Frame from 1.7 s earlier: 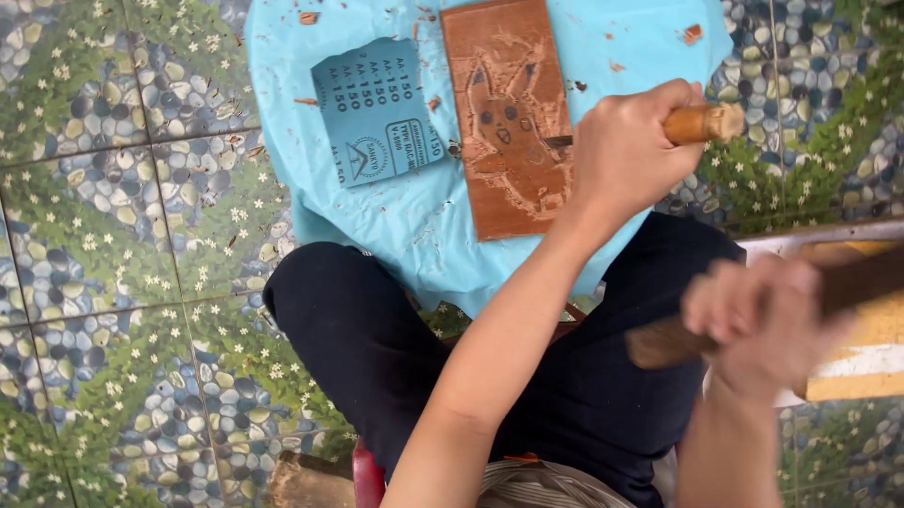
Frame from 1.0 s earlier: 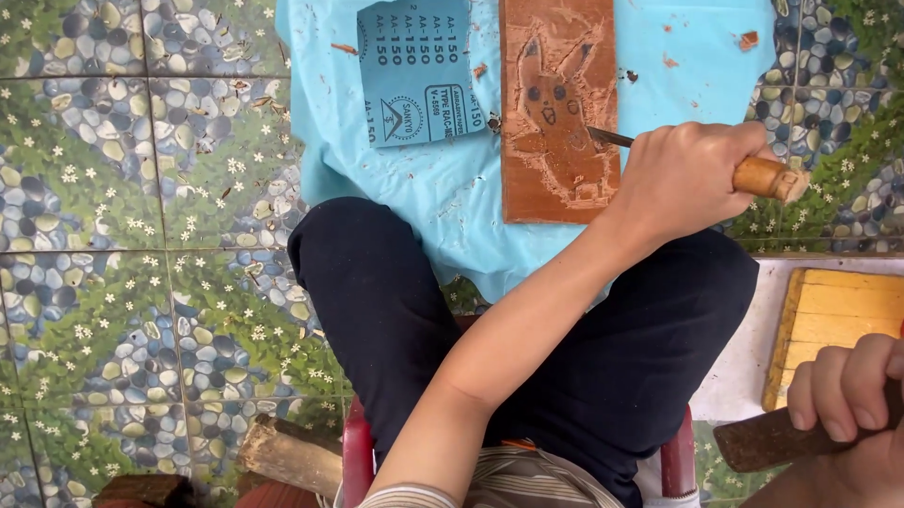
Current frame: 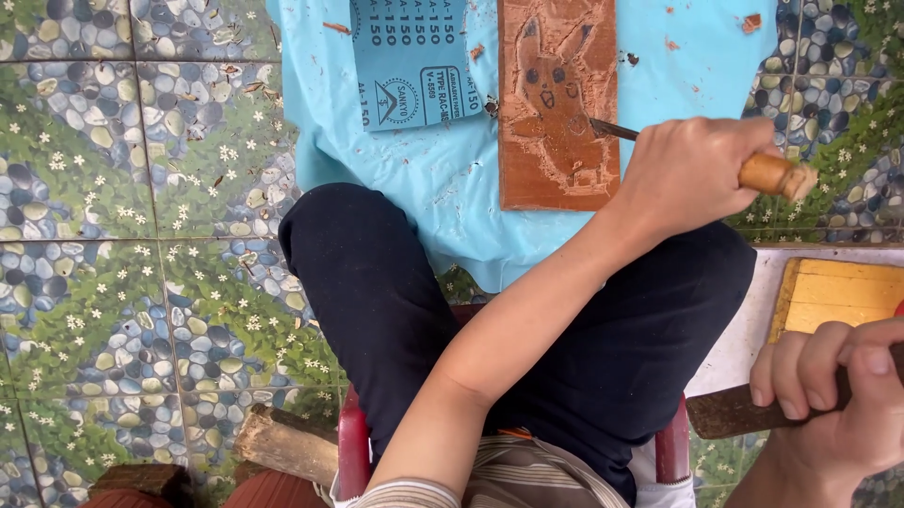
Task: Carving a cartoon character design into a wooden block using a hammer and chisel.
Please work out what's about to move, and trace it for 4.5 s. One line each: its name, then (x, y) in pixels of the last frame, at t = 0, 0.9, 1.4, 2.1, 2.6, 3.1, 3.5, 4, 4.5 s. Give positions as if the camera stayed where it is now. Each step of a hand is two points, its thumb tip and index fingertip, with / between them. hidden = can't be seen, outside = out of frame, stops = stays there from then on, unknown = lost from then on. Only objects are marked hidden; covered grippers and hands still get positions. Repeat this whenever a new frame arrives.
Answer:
wood-handled chisel: (703, 157) (705, 136) (705, 139) (669, 186) (559, 110) (601, 163) (678, 170) (678, 174) (680, 162)
claw hammer with dark wooden handle: (862, 381) (858, 295) (887, 362) outside outside outside (883, 408) (840, 414) (842, 382)
left hand: (752, 169)/(752, 157) (746, 154)/(760, 136) (739, 160)/(753, 146) (730, 153)/(677, 201) (611, 92)/(549, 136) (679, 148)/(618, 191) (726, 181)/(736, 191) (713, 193)/(726, 203) (720, 180)/(720, 184)
right hand: (863, 349)/(851, 375) (791, 327)/(798, 391) (811, 338)/(814, 366) (827, 321)/(817, 341) (824, 349)/(814, 367) (823, 358)/(816, 382) (820, 385)/(806, 399) (771, 391)/(762, 413) (762, 379)/(763, 426)

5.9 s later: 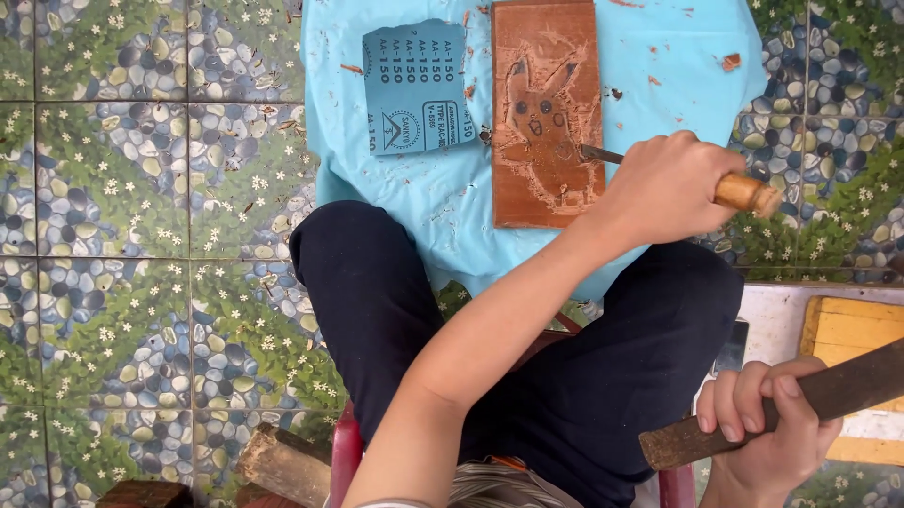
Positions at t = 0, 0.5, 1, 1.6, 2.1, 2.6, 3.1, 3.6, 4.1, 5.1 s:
wood-handled chisel: (681, 176) (664, 135) (665, 135) (673, 132) (698, 152) (689, 191) (654, 158) (509, 106) (520, 97) (654, 166)
claw hammer with dark wooden handle: (833, 392) (837, 278) (859, 406) (818, 347) (817, 389) (824, 391) (845, 377) (774, 294) (803, 290) (792, 296)
left hand: (719, 200)/(714, 205) (747, 147)/(672, 159) (741, 139)/(710, 162) (734, 137)/(691, 153) (747, 167)/(734, 175) (720, 211)/(709, 214) (687, 171)/(710, 186) (546, 117)/(539, 111) (569, 123)/(546, 111) (729, 180)/(668, 203)
right hand: (777, 378)/(772, 392) (764, 316)/(776, 382) (821, 345)/(820, 398) (809, 333)/(801, 371) (825, 348)/(808, 372) (815, 361)/(803, 383) (795, 370)/(782, 386) (729, 306)/(719, 317) (760, 301)/(746, 309) (734, 307)/(726, 326)

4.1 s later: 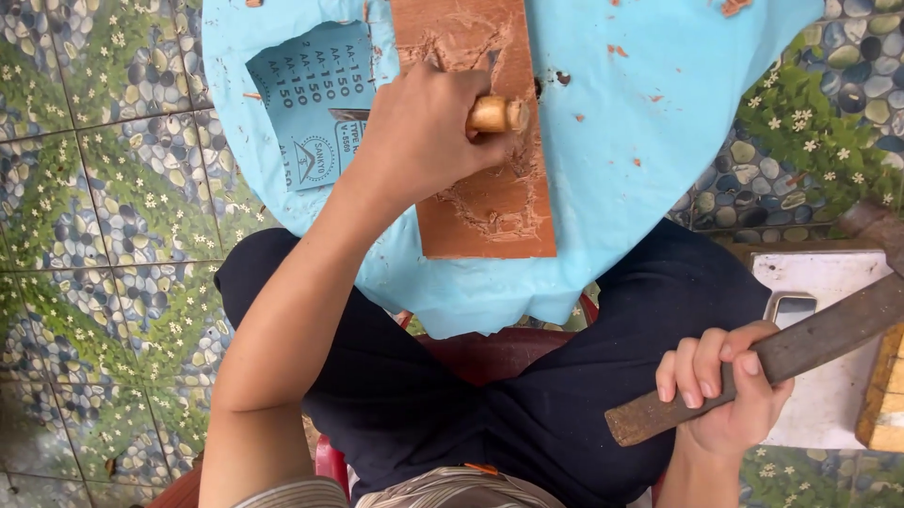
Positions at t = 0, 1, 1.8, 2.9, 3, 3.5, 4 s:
wood-handled chisel: (431, 114) (548, 223) (601, 214) (625, 204) (623, 204) (585, 221) (611, 201)
claw hammer with dark wooden handle: (798, 346) (772, 360) outside outside outside (657, 436) outside
left hand: (499, 133)/(464, 126) (633, 251)/(574, 266) (644, 241)/(619, 252) (647, 237)/(639, 240) (648, 240)/(643, 238) (630, 256)/(626, 271) (642, 240)/(635, 238)
right hand: (739, 355)/(721, 363) (698, 365)/(690, 385) (627, 475)/outside outside (647, 500)/outside (584, 448)/(582, 474) (609, 482)/(600, 494)

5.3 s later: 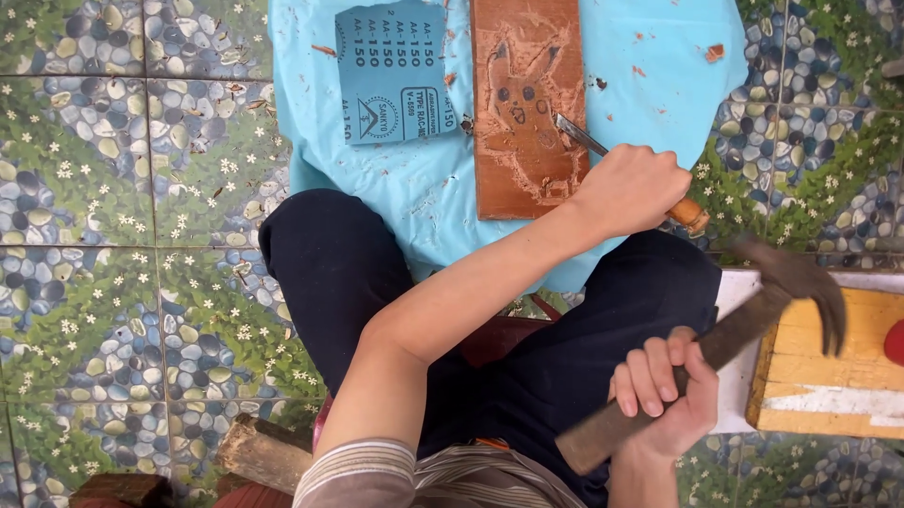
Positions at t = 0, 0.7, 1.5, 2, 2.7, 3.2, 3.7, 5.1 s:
wood-handled chisel: (631, 174) (526, 82) (508, 102) (501, 115) (467, 45) (510, 143) (513, 131) (558, 27)
claw hammer with dark wooden handle: (720, 343) (771, 256) (769, 149) (760, 161) stops
left hand: (656, 193)/(656, 197) (598, 93)/(585, 106) (541, 93)/(548, 97) (511, 116)/(553, 104) (500, 43)/(515, 8) (528, 128)/(543, 140) (525, 118)/(552, 120) outside/(566, 13)
right hand: (688, 348)/(676, 363) (733, 250)/(728, 270) (739, 145)/(731, 161) (742, 149)/(735, 166) stops

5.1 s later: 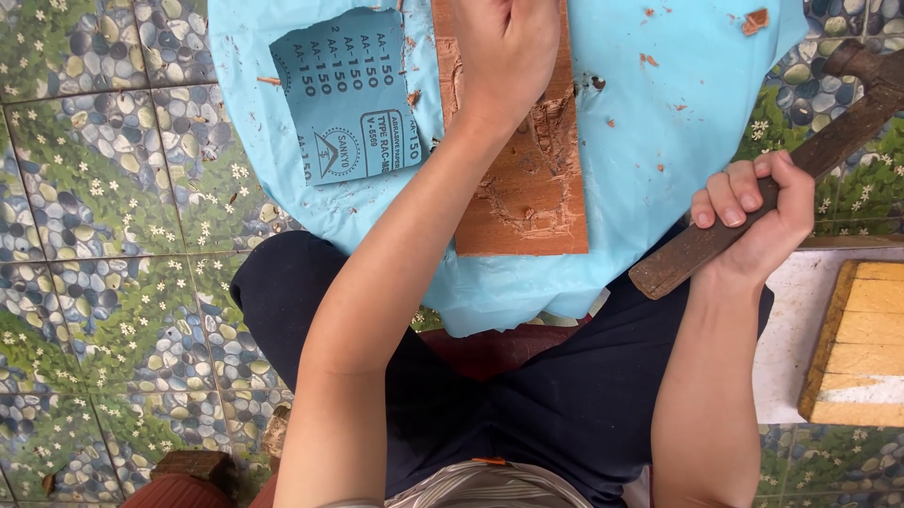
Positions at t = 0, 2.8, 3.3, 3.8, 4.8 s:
wood-handled chisel: (508, 42) (550, 7) (553, 13) (550, 23) (548, 58)
claw hammer with dark wooden handle: (794, 176) hidden hidden hidden (650, 151)
left hand: outside/(516, 23) outside outside/(562, 4) outside/(563, 3) outside/(564, 34)

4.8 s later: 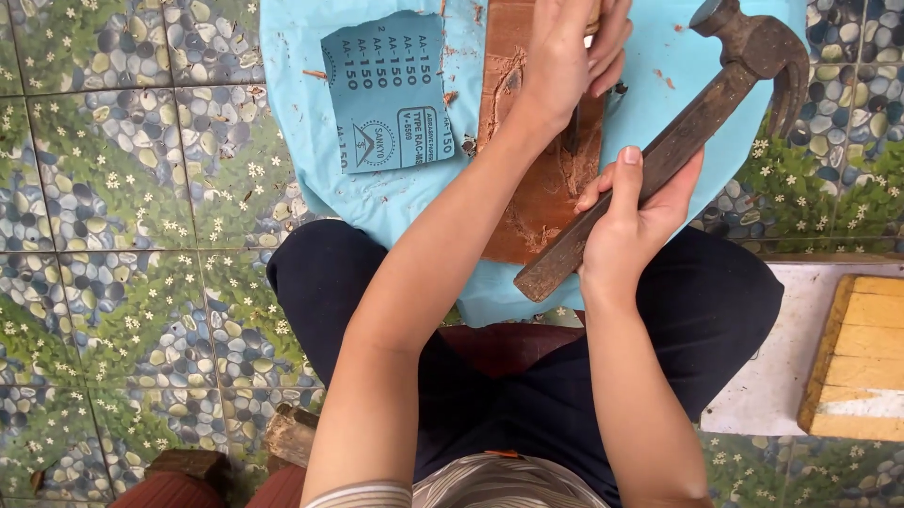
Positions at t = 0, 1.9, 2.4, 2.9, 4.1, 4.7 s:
wood-handled chisel: (583, 56) (624, 41) (613, 52) hidden (631, 42) (660, 60)
claw hammer with dark wooden handle: (671, 148) hidden hidden (836, 118) (691, 151) (715, 140)
left hand: outside/(599, 36) (666, 22)/(622, 38) (661, 23)/(626, 35) unknown

